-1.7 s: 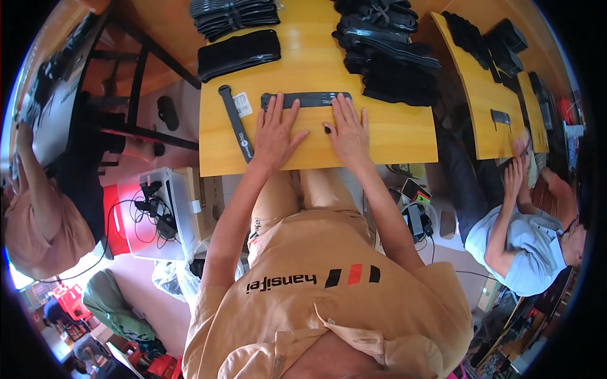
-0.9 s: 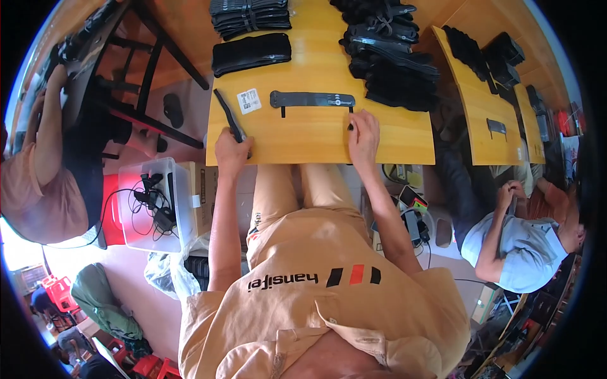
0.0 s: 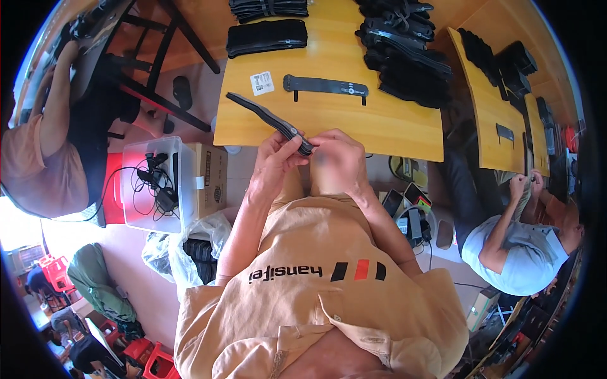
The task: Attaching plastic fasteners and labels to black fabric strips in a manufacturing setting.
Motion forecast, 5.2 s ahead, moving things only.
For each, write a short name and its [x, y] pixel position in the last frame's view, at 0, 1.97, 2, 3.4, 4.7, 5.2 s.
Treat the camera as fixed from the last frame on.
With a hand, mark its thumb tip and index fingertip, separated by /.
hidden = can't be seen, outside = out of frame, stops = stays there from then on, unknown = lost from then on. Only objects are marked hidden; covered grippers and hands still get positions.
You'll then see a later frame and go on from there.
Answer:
bundle of black fabric straps: [270, 119] [271, 121] [271, 120] [274, 117] [301, 137] [299, 129]
left hand: [295, 136]/[303, 133] [305, 142]/[305, 137] [306, 142]/[306, 137] [312, 156]/[311, 147] [310, 191]/[324, 164] [310, 179]/[318, 159]
right hand: [317, 149]/[313, 140] [324, 157]/[321, 151] [323, 158]/[320, 152] [324, 163]/[324, 161] [334, 186]/[335, 193] [315, 188]/[322, 178]

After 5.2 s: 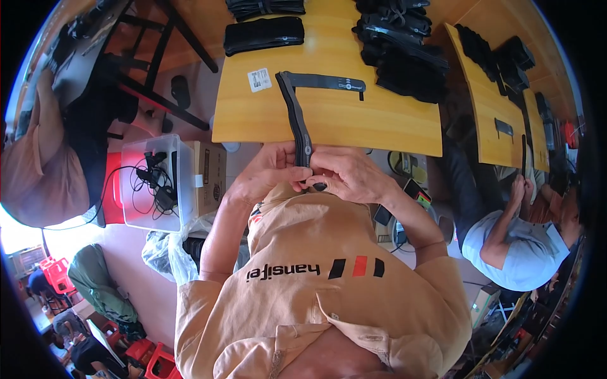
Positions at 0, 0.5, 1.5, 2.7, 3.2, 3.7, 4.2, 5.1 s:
bundle of black fabric straps: [297, 123] [305, 134] [316, 126] [332, 163] [287, 146] [308, 130] [342, 142] [250, 100]
black strap with white logo: hidden hidden hidden [406, 105] [399, 102] [391, 99] [382, 96] [446, 88]
left hand: [308, 172]/[316, 153] [315, 198]/[325, 167] [307, 172]/[316, 168] [294, 208]/[297, 213] [266, 189]/[277, 189] [290, 162]/[291, 181] [318, 182]/[314, 199] [253, 124]/[242, 116]
right hand: [313, 181]/[321, 171] [318, 200]/[325, 199] [316, 175]/[327, 173] [439, 67]/[433, 63] [410, 104]/[405, 104] [307, 171]/[297, 154] [399, 67]/[390, 67] [457, 87]/[448, 79]

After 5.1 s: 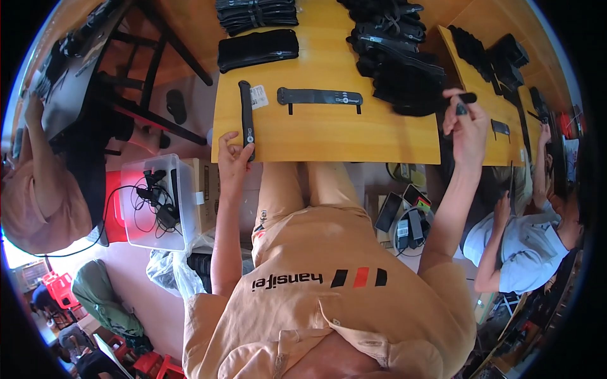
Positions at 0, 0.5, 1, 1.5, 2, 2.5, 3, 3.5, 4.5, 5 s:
black strap with white logo: [444, 102] [375, 157] [328, 163] [321, 127] [319, 122] [321, 108] stops
left hand: [252, 144]/[241, 136] [274, 137]/[263, 125] [301, 173]/[296, 175] [283, 130]/[285, 128] [282, 126]/[284, 123] [280, 108]/[279, 109] stops
right hand: [455, 101]/[446, 93] [387, 159]/[375, 155] [359, 158]/[357, 154] [361, 129]/[357, 128] [361, 126]/[357, 123] [362, 116]/[359, 116] [364, 111]/[363, 110] stops

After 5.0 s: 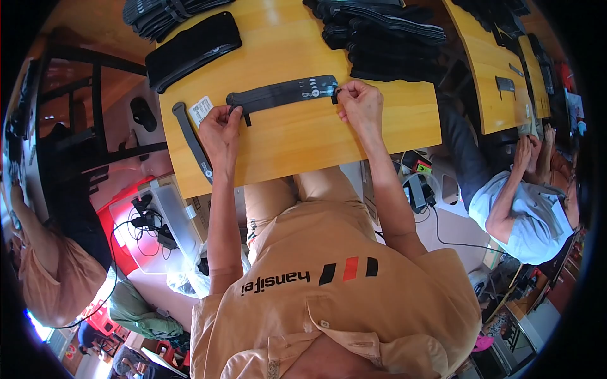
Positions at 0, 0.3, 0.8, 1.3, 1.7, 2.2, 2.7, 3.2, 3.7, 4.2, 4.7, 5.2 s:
bundle of black fabric straps: [193, 141] [193, 141] [193, 141] [193, 141] [193, 141] [193, 141] [193, 141] [193, 141] [193, 141] [194, 147] [223, 172] [222, 182]
left hand: [238, 108]/[233, 112] [236, 108]/[231, 111] [238, 107]/[232, 111] [238, 109]/[232, 112] [238, 108]/[232, 111] [236, 105]/[229, 110] [226, 98]/[225, 104] [286, 114]/[259, 82] [253, 116]/[213, 98] [208, 158]/[203, 156] [250, 174]/[247, 164] [260, 196]/[261, 179]
right hand: [341, 90]/[339, 95] [339, 89]/[339, 95] [340, 90]/[340, 96] [340, 89]/[340, 95] [339, 89]/[339, 95] [338, 87]/[341, 90] [339, 85]/[340, 87] [288, 116]/[286, 84] [336, 105]/[345, 84] [351, 128]/[343, 118] [268, 208]/[263, 192] [295, 203]/[286, 197]

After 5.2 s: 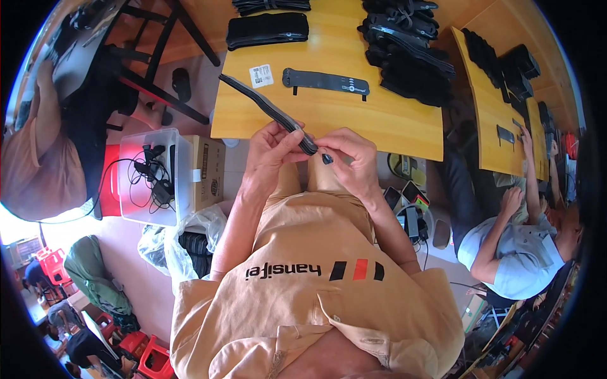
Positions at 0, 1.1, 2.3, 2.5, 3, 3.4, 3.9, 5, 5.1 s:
bundle of black fabric straps: [270, 110] [270, 101] [280, 114] [272, 108] [273, 109] [283, 106] [282, 102] [302, 133] [307, 138]
left hand: [298, 130]/[300, 124] [311, 134]/[306, 127] [306, 138]/[308, 133] [303, 135]/[304, 128] [316, 148]/[303, 159] [310, 151]/[304, 164] [307, 143]/[308, 159] [306, 167]/[294, 186] [307, 175]/[294, 193]
right hand: [322, 150]/[318, 139] [321, 154]/[320, 148] [327, 156]/[321, 149] [325, 153]/[319, 148] [322, 151]/[317, 148] [318, 151]/[315, 148] [321, 149]/[314, 138] [313, 176]/[321, 168] [313, 183]/[323, 176]

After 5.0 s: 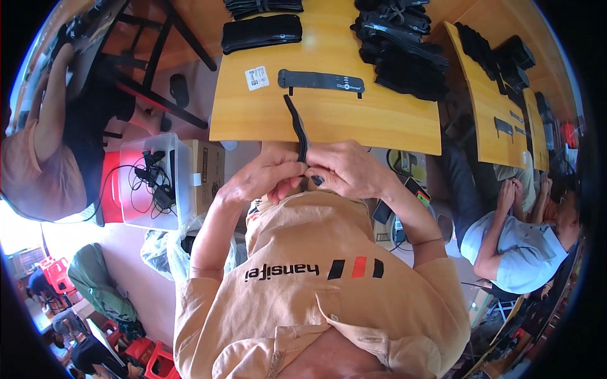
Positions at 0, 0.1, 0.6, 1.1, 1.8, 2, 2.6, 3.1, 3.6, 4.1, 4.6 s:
bundle of black fabric straps: [299, 131] [303, 136] [305, 145] [304, 135] [313, 183] [241, 175] [237, 101] stops
black strap with white logo: hidden hidden [326, 159] [322, 154] [407, 131] [494, 99] [436, 128] [359, 161] [323, 125] [323, 95] [321, 93]
left hand: [304, 164]/[293, 184] [305, 172]/[293, 191] [307, 159]/[303, 186] [310, 151]/[307, 178] [272, 206]/[253, 225] [201, 212]/[201, 234] [245, 123]/[252, 150] [340, 154]/[336, 123] [289, 125]/[288, 129] [283, 92]/[283, 96] [284, 89]/[279, 88]
right hand: [311, 174]/[319, 165] [312, 181]/[321, 173] [333, 151]/[338, 166] [321, 157]/[323, 168] [450, 107]/[441, 103] [521, 125]/[515, 122] [462, 145]/[458, 141] [367, 158]/[354, 151] [370, 126]/[369, 123] [366, 101]/[363, 98] [366, 105]/[363, 96]

